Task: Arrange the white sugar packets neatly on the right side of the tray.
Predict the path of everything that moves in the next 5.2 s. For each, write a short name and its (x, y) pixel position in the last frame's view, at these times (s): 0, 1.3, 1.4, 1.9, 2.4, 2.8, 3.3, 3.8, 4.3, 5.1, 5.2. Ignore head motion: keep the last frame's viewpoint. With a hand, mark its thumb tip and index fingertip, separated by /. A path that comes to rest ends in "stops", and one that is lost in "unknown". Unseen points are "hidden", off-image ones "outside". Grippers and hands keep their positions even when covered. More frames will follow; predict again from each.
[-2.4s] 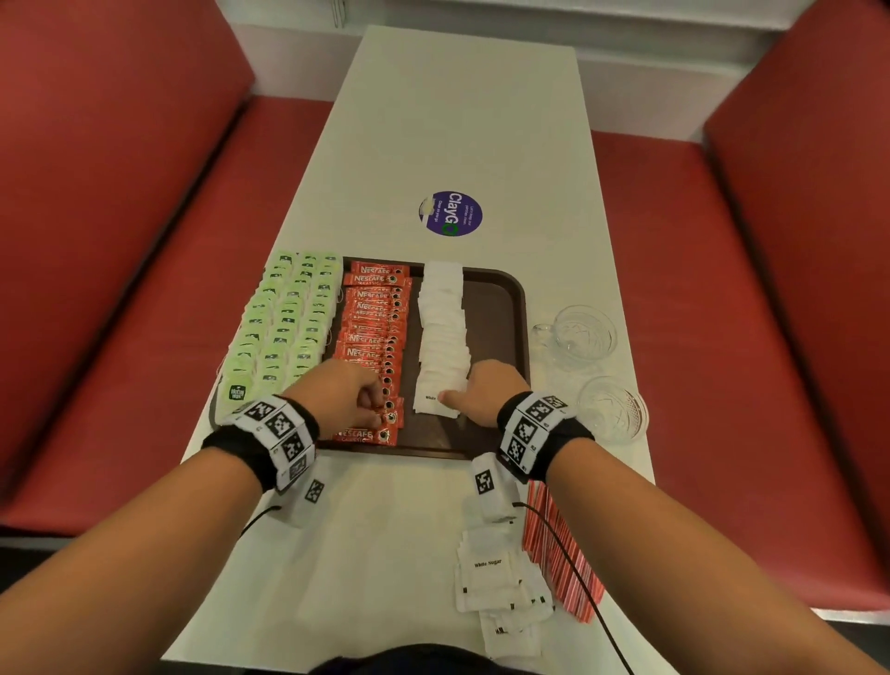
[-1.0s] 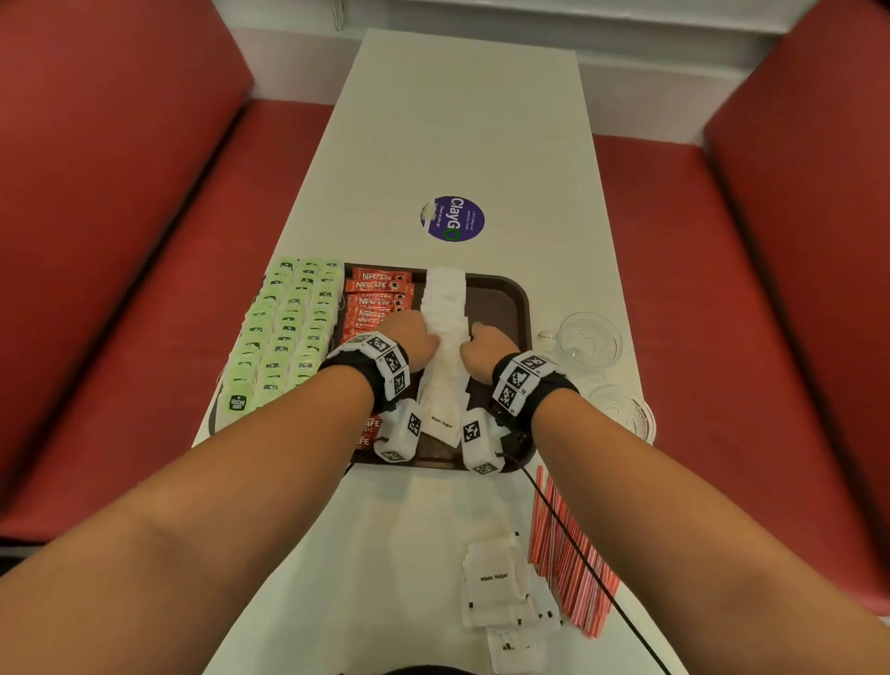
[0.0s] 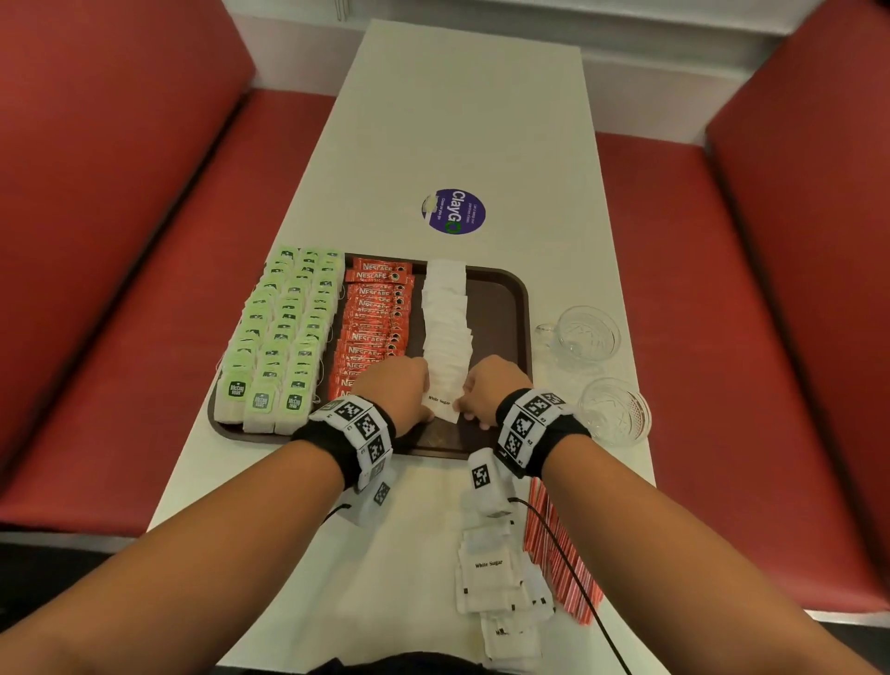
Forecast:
white sugar packet: (488, 566) (466, 530) (454, 515) (439, 477) (447, 427) (444, 404) (442, 417) hidden hidden hidden hidden
white sugar packet: hidden hidden hidden (458, 474) (465, 442) (487, 420) (467, 400) (444, 413) stops
left hand: (433, 413)/(422, 388) (466, 575)/(461, 517) (453, 557)/(456, 496) (444, 485)/(435, 473) (445, 417)/(441, 416) (446, 387)/(443, 385) (464, 404)/(464, 394) (443, 415)/(418, 377) (428, 412)/(413, 375) (419, 531)/(428, 485) (418, 530)/(423, 489)
right hand: (452, 405)/(469, 409) (502, 626)/(520, 574) (489, 609)/(508, 560) (451, 498)/(462, 487) (482, 438)/(484, 468) (507, 423)/(506, 450) (492, 408)/(482, 432) (472, 413)/(471, 408) (460, 412)/(460, 393) (444, 547)/(455, 496) (446, 549)/(454, 498)

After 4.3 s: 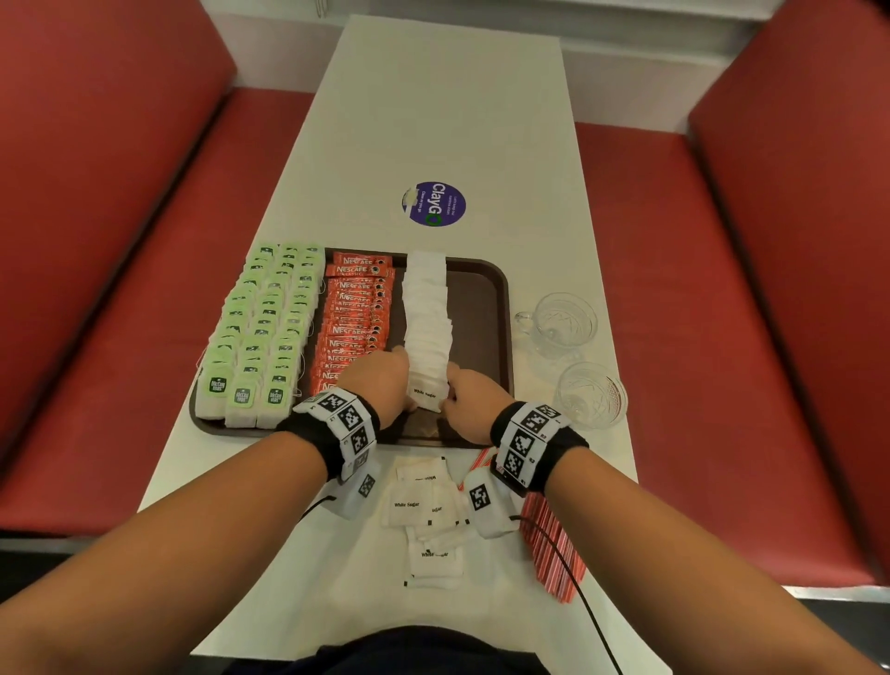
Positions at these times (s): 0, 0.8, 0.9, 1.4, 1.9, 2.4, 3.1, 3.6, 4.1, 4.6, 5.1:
white sugar packet: (406, 505) (406, 505) (408, 504) (400, 481) (407, 436) (424, 410) (431, 410) hidden hidden hidden hidden
white sugar packet: hidden hidden hidden (428, 498) (425, 431) (481, 389) (459, 403) (421, 412) (424, 418) (429, 424) (429, 424)
left hand: (410, 402)/(394, 367) (402, 518)/(410, 473) (400, 518)/(406, 477) (396, 490)/(391, 468) (414, 431)/(412, 425) (417, 407)/(409, 387) (429, 413)/(431, 392) (413, 401)/(408, 403) (422, 422)/(410, 394) (429, 450)/(424, 437) (426, 495)/(434, 458)
right hand: (442, 401)/(441, 382) (426, 533)/(437, 483) (428, 535)/(436, 485) (427, 502)/(426, 479) (419, 436)/(425, 432) (477, 396)/(481, 393) (463, 403)/(462, 400) (443, 431)/(454, 415) (438, 522)/(438, 483) (440, 531)/(453, 487) (449, 508)/(466, 510)

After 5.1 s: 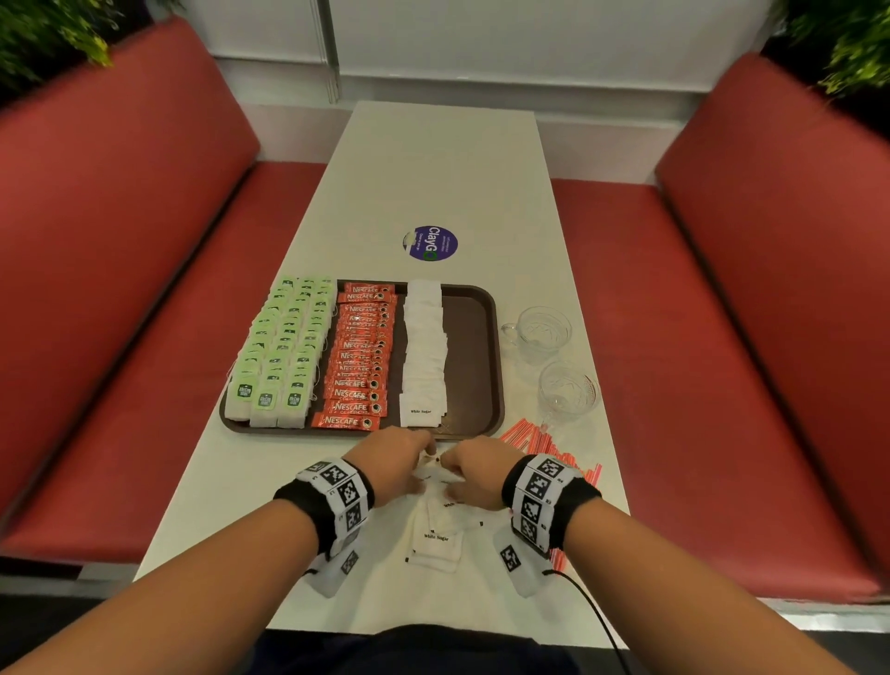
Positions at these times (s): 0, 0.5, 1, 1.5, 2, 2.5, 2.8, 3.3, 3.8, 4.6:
white sugar packet: (430, 470) (420, 430) (422, 410) (421, 417) (423, 413) (431, 415) hidden hidden hidden hidden
white sugar packet: (446, 475) (457, 419) (465, 404) (461, 392) (453, 388) (448, 393) (425, 406) (421, 418) (421, 409) (421, 406)
left hand: (427, 481)/(434, 450) (428, 432)/(417, 429) (415, 403)/(414, 409) (417, 420)/(397, 391) (421, 414)/(402, 385) (441, 406)/(432, 382) (421, 401)/(416, 400) (414, 420)/(393, 396) (419, 410)/(391, 392) (422, 495)/(436, 461)
right hand: (447, 489)/(462, 486) (454, 427)/(444, 418) (456, 404)/(451, 414) (456, 393)/(445, 394) (446, 388)/(448, 387) (447, 399)/(448, 395) (446, 407)/(446, 394) (437, 412)/(449, 397) (440, 403)/(444, 391) (448, 514)/(452, 478)

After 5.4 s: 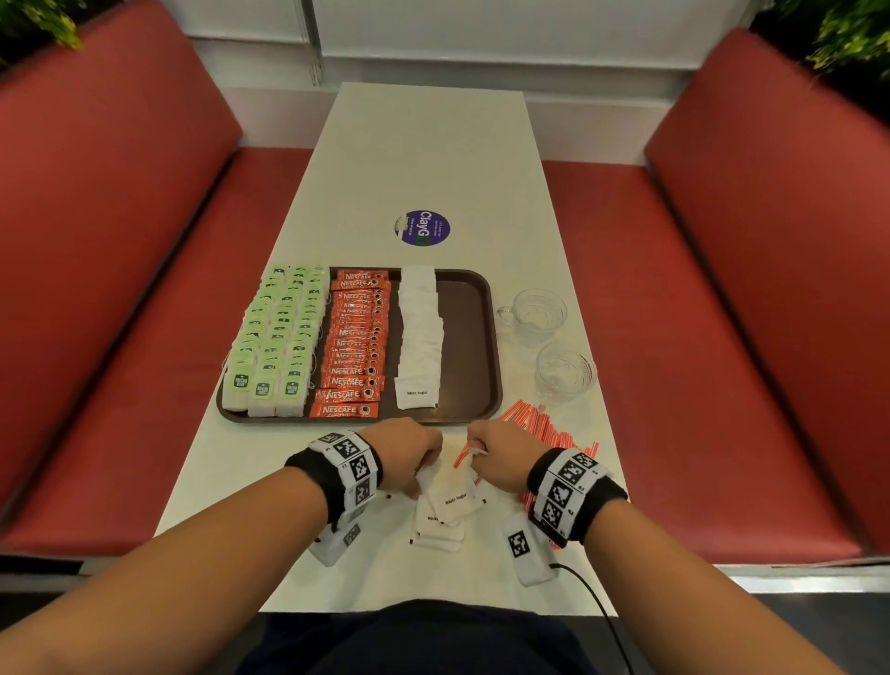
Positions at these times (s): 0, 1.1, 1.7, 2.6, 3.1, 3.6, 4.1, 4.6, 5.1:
white sugar packet: (427, 475) (416, 401) (418, 400) hidden hidden hidden hidden hidden hidden
white sugar packet: (473, 454) (465, 397) (450, 395) (421, 400) (419, 400) (419, 400) (419, 400) (419, 400) hidden
white sugar packet: (455, 500) (455, 500) (455, 500) (455, 500) (450, 503) (450, 501) (474, 462) (480, 457) (468, 418)
white sugar packet: hidden hidden hidden hidden hidden hidden (458, 510) (454, 472) (428, 403)
left hand: (418, 493)/(425, 465) (408, 393)/(407, 396) (426, 404)/(412, 384) (428, 406)/(412, 378) (428, 461)/(428, 450) (445, 524)/(432, 489) (447, 500)/(439, 489) (441, 470)/(440, 474) (417, 399)/(418, 398)
right hand: (482, 458)/(484, 454) (460, 406)/(464, 399) (448, 399)/(447, 390) (444, 485)/(442, 457) (454, 507)/(460, 487) (451, 506)/(451, 481) (475, 473)/(483, 474) (473, 472)/(464, 453) (463, 422)/(462, 412)

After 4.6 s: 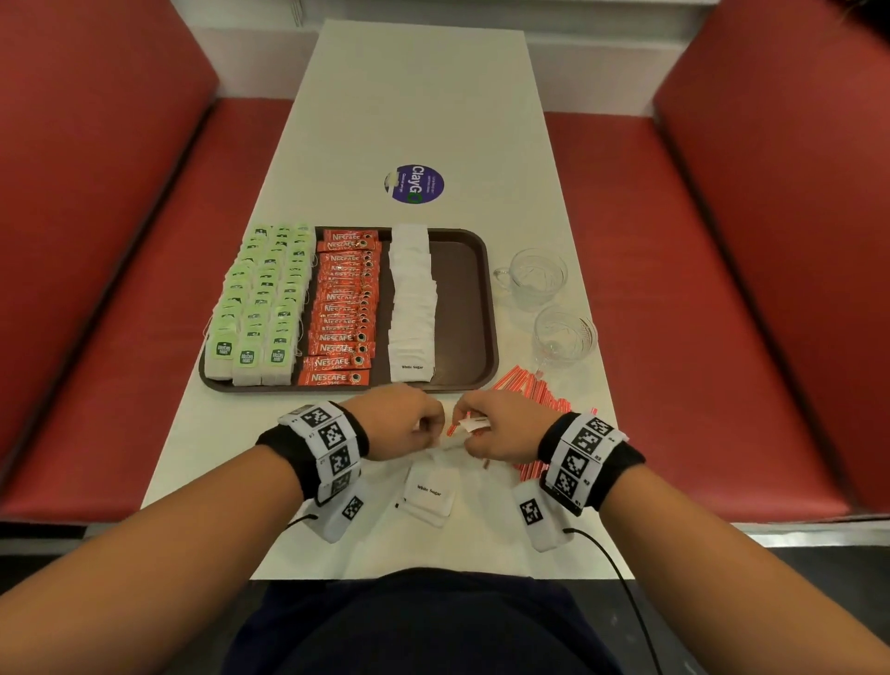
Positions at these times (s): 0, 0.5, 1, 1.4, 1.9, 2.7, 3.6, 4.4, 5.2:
white sugar packet: (474, 425) (462, 385) (460, 371) (439, 352) (414, 370) (412, 369) (412, 369) (412, 369) hidden
white sugar packet: (448, 440) (420, 370) (415, 367) (428, 370) hidden hidden hidden hidden hidden
white sugar packet: (430, 490) (430, 490) (430, 490) (430, 490) (430, 490) (430, 490) (430, 490) (452, 454) (460, 371)
white sugar packet: (421, 512) (421, 512) (421, 512) (421, 512) (421, 512) (421, 512) (421, 512) (415, 493) (408, 360)
left hand: (434, 438)/(433, 442) (409, 365)/(410, 364) (413, 368)/(392, 349) (428, 363)/(426, 342) (407, 363)/(389, 342) (401, 287)/(383, 303) (419, 469)/(417, 428) (420, 504)/(406, 481) (404, 355)/(403, 358)
right hand: (467, 440)/(458, 420) (456, 389)/(456, 379) (461, 372)/(460, 374) (443, 362)/(440, 357) (448, 338)/(446, 334) (430, 304)/(430, 314) (428, 456)/(437, 433) (455, 466)/(473, 464) (455, 372)/(458, 366)

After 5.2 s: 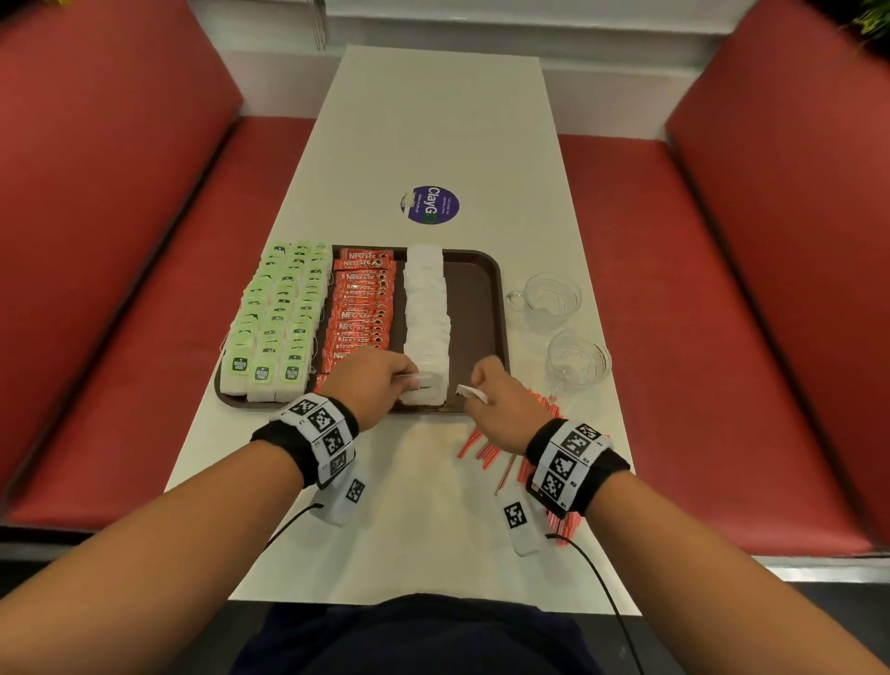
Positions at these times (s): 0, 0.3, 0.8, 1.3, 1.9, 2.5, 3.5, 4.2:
white sugar packet: (473, 394) (472, 381) (436, 365) (424, 389) stops
bunch of red stirrers: (524, 459) (524, 459) (524, 459) (524, 459) (524, 459) (524, 459) (524, 459) (567, 469)
left hand: (417, 376)/(416, 378) (420, 376)/(416, 378) (433, 375)/(434, 364) (420, 395)/(402, 364) (413, 317)/(395, 328) (404, 294)/(393, 306) (444, 289)/(443, 287) (513, 437)/(497, 439)
right hand: (468, 395)/(471, 389) (473, 382)/(477, 385) (440, 368)/(440, 371) (443, 365)/(445, 358) (443, 335)/(445, 345) (443, 309)/(443, 326) (465, 296)/(454, 284) (600, 476)/(589, 434)

